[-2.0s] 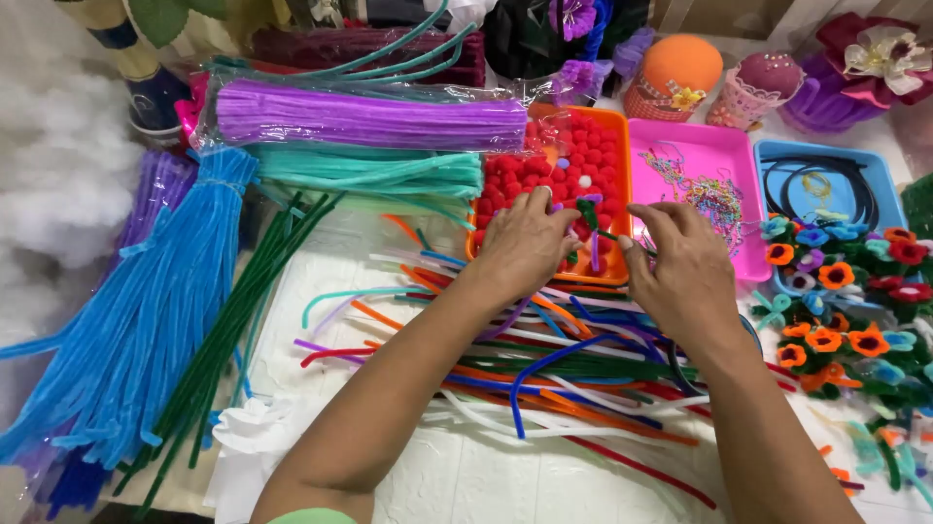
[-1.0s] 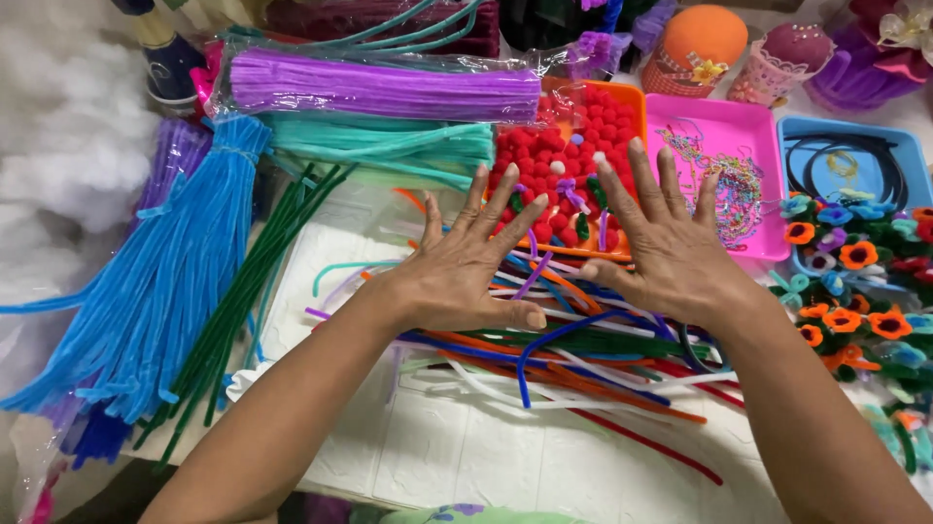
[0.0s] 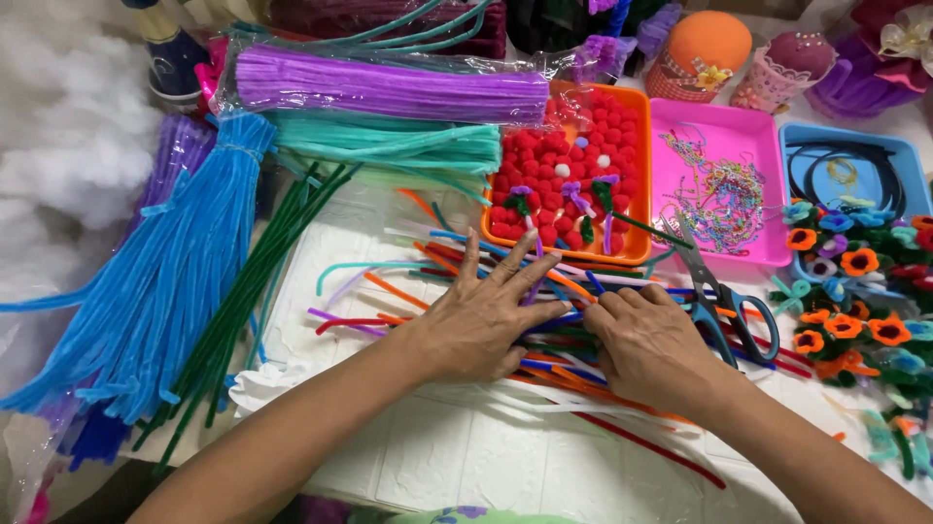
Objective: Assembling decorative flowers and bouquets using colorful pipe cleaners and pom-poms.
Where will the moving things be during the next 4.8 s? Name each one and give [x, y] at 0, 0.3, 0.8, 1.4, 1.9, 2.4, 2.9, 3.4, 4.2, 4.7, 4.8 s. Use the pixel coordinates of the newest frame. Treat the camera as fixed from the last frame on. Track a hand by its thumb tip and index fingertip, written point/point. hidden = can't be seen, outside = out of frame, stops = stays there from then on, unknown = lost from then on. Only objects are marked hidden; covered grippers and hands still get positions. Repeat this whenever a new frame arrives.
small purple pipe-cleaner flower: [573, 194] [573, 194] [573, 194] [573, 194] [573, 194] [573, 194] [576, 183] [579, 173] [589, 194] [596, 203] [600, 202]
dark green pipe cleaner: hidden [570, 339] [576, 338] [676, 343] [658, 352] [627, 294] [666, 291] [653, 250] [612, 217] stops
left hand: [514, 352]/[571, 302] [548, 352]/[587, 309] [554, 336]/[550, 328] [573, 337]/[594, 293] [588, 359]/[568, 358] [615, 294]/[605, 288] [601, 210]/[575, 202] [571, 196]/[569, 161] [566, 208]/[582, 201] [583, 227]/[588, 212] [591, 210]/[594, 220]
right hand: [610, 344]/[599, 327] [606, 353]/[606, 341] [602, 342]/[613, 339] [777, 371]/[783, 372] [735, 363]/[740, 365] [637, 331]/[619, 286] [699, 311]/[679, 299] [677, 263]/[653, 245] [637, 217]/[612, 210] [640, 224]/[613, 209] [641, 225]/[613, 210]

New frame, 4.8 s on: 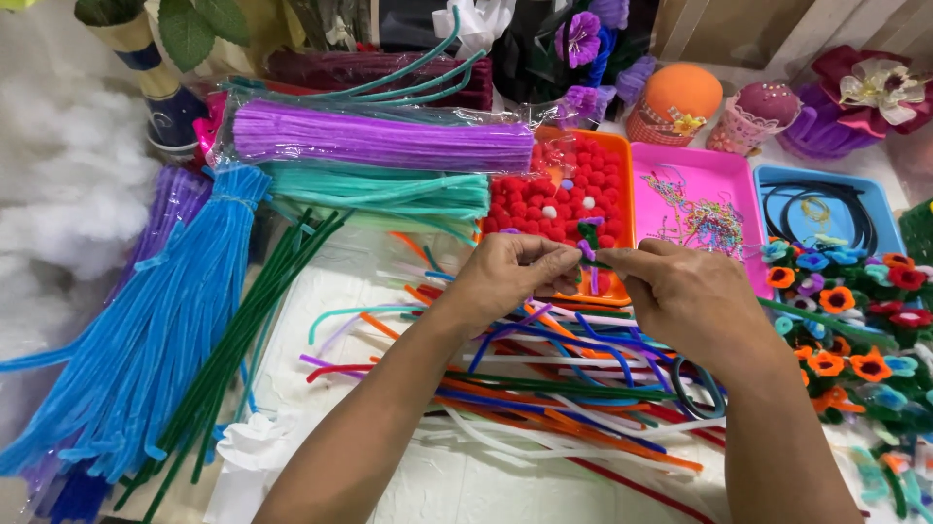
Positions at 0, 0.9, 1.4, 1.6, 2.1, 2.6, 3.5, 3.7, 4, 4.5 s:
small purple pipe-cleaner flower: [586, 250] [584, 263] [570, 254] [568, 251] [620, 304] [557, 225] [623, 269] [585, 238] [586, 251] [632, 296]
dark green pipe cleaner: [599, 263] [601, 272] [607, 267] [595, 285] [618, 277] [583, 268] [607, 261] [585, 269] [582, 286] [622, 275]
left hand: [577, 259]/[581, 265] [577, 274]/[581, 273] [560, 265]/[560, 272] [555, 260]/[554, 266] [609, 313]/[614, 307] [549, 238]/[547, 238] [602, 284]/[610, 274] [568, 249]/[572, 245] [568, 256]/[567, 253] [595, 291]/[612, 288]
right hand: [627, 270]/[599, 255] [620, 276]/[601, 262] [630, 277]/[631, 275] [628, 290]/[626, 302] [629, 273]/[631, 284] [613, 280]/[615, 295] [631, 278]/[642, 289] [598, 288]/[606, 300] [609, 305]/[608, 321] [630, 266]/[636, 277]

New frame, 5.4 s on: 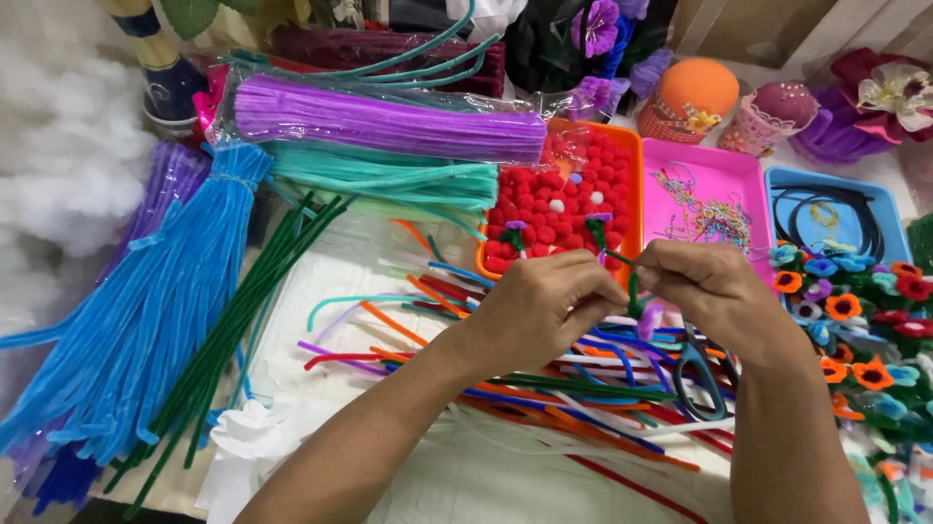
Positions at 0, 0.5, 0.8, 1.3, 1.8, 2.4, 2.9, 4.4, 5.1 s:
small purple pipe-cleaner flower: [650, 316] [597, 247] [604, 253] [616, 261] [589, 257] [582, 246] [573, 277] [575, 228] [593, 237]
dark green pipe cleaner: [634, 293] [577, 263] [599, 293] [602, 261] [605, 259] [608, 257] [583, 264] [593, 277] [581, 266]
left hand: [618, 304]/[617, 303] [570, 242]/[569, 243] [574, 278]/[581, 286] [597, 266]/[594, 262] [582, 268]/[593, 253] [590, 264]/[580, 260] [568, 301]/[564, 285] [556, 250]/[564, 248] [580, 262]/[587, 263]
right hand: [643, 276]/[646, 300] [585, 288]/[586, 294] [618, 298]/[632, 318] [613, 289]/[605, 299] [605, 289]/[585, 285] [591, 292]/[590, 305] [601, 270]/[596, 262] [631, 265]/[630, 267] [609, 266]/[589, 270]

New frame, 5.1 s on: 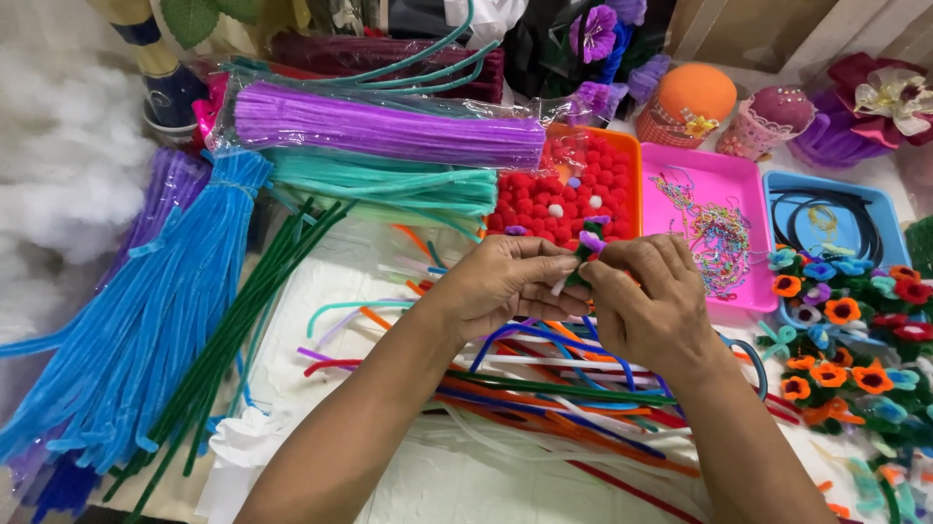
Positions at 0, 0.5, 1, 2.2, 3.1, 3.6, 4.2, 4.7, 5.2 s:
small purple pipe-cleaner flower: [590, 242] [589, 228] [601, 242] [621, 233] [626, 234] [609, 235] [614, 236] [608, 232] [616, 271]
dark green pipe cleaner: [579, 271] [587, 256] [589, 268] [604, 250] [608, 259] [601, 261] [597, 251] [591, 243] [601, 277]
left hand: [578, 267]/[584, 267] [572, 251]/[575, 246] [582, 264]/[587, 250] [591, 258]/[601, 241] [597, 264]/[600, 235] [591, 251]/[596, 241] [590, 262]/[594, 233] [579, 247]/[583, 237] [586, 268]/[578, 277]
right hand: [606, 271]/[587, 275] [595, 271]/[594, 253] [603, 264]/[592, 270] [617, 249]/[601, 248] [623, 251]/[614, 261] [625, 249]/[607, 251] [620, 255]/[609, 248] [595, 270]/[588, 272] [649, 281]/[634, 294]

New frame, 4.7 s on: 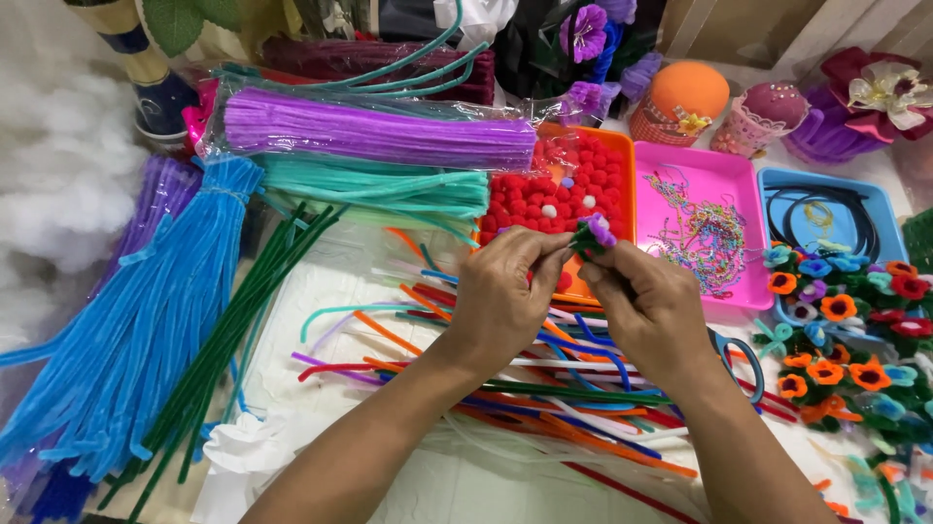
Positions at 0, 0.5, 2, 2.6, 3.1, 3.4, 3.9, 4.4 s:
small purple pipe-cleaner flower: [601, 231] [609, 271] [628, 256] [596, 260] [572, 250] [561, 251] stops
dark green pipe cleaner: [585, 243] [594, 276] [605, 260] [581, 264] [566, 263] stops
left hand: [571, 248]/[576, 237] [579, 268]/[571, 277] [580, 260]/[584, 253] [565, 270]/[584, 255] [570, 277]/[567, 264] [571, 281]/[561, 264] [573, 269]/[583, 257] [571, 278]/[562, 259]
right hand: [590, 269]/[583, 271] [642, 280]/[628, 294] [610, 293]/[587, 294] [580, 301]/[574, 312] [575, 297]/[577, 318] [571, 300]/[568, 330] [569, 287]/[560, 314] [569, 282]/[560, 310]

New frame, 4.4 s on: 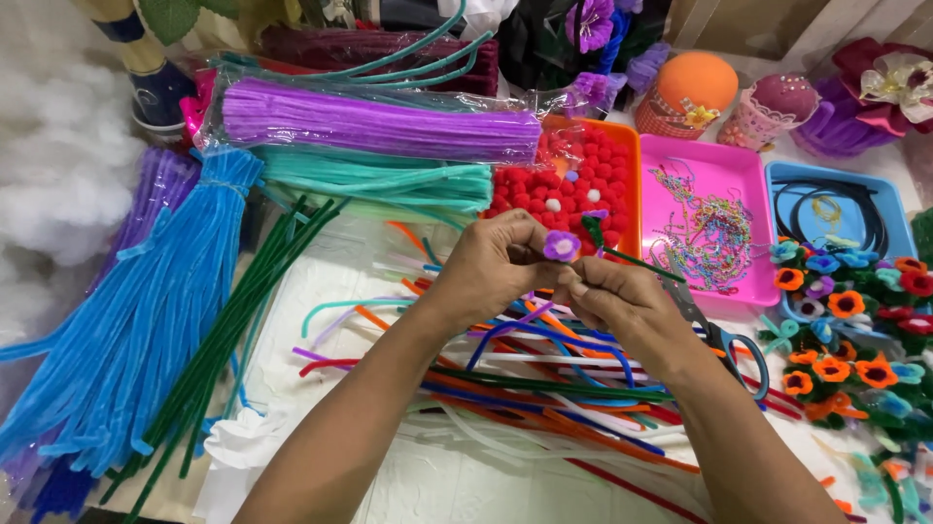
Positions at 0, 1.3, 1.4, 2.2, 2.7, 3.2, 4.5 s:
small purple pipe-cleaner flower: [561, 246] [555, 229] [551, 230] [558, 236] [576, 228] [562, 236] [576, 215]
dark green pipe cleaner: [566, 265] [561, 253] [557, 247] [560, 254] [570, 251] [571, 258] [574, 238]
left hand: [575, 274]/[566, 255] [569, 260]/[564, 247] [570, 263]/[561, 250] [570, 269]/[557, 256] [570, 265]/[574, 248] [577, 274]/[584, 257] [577, 265]/[573, 250]

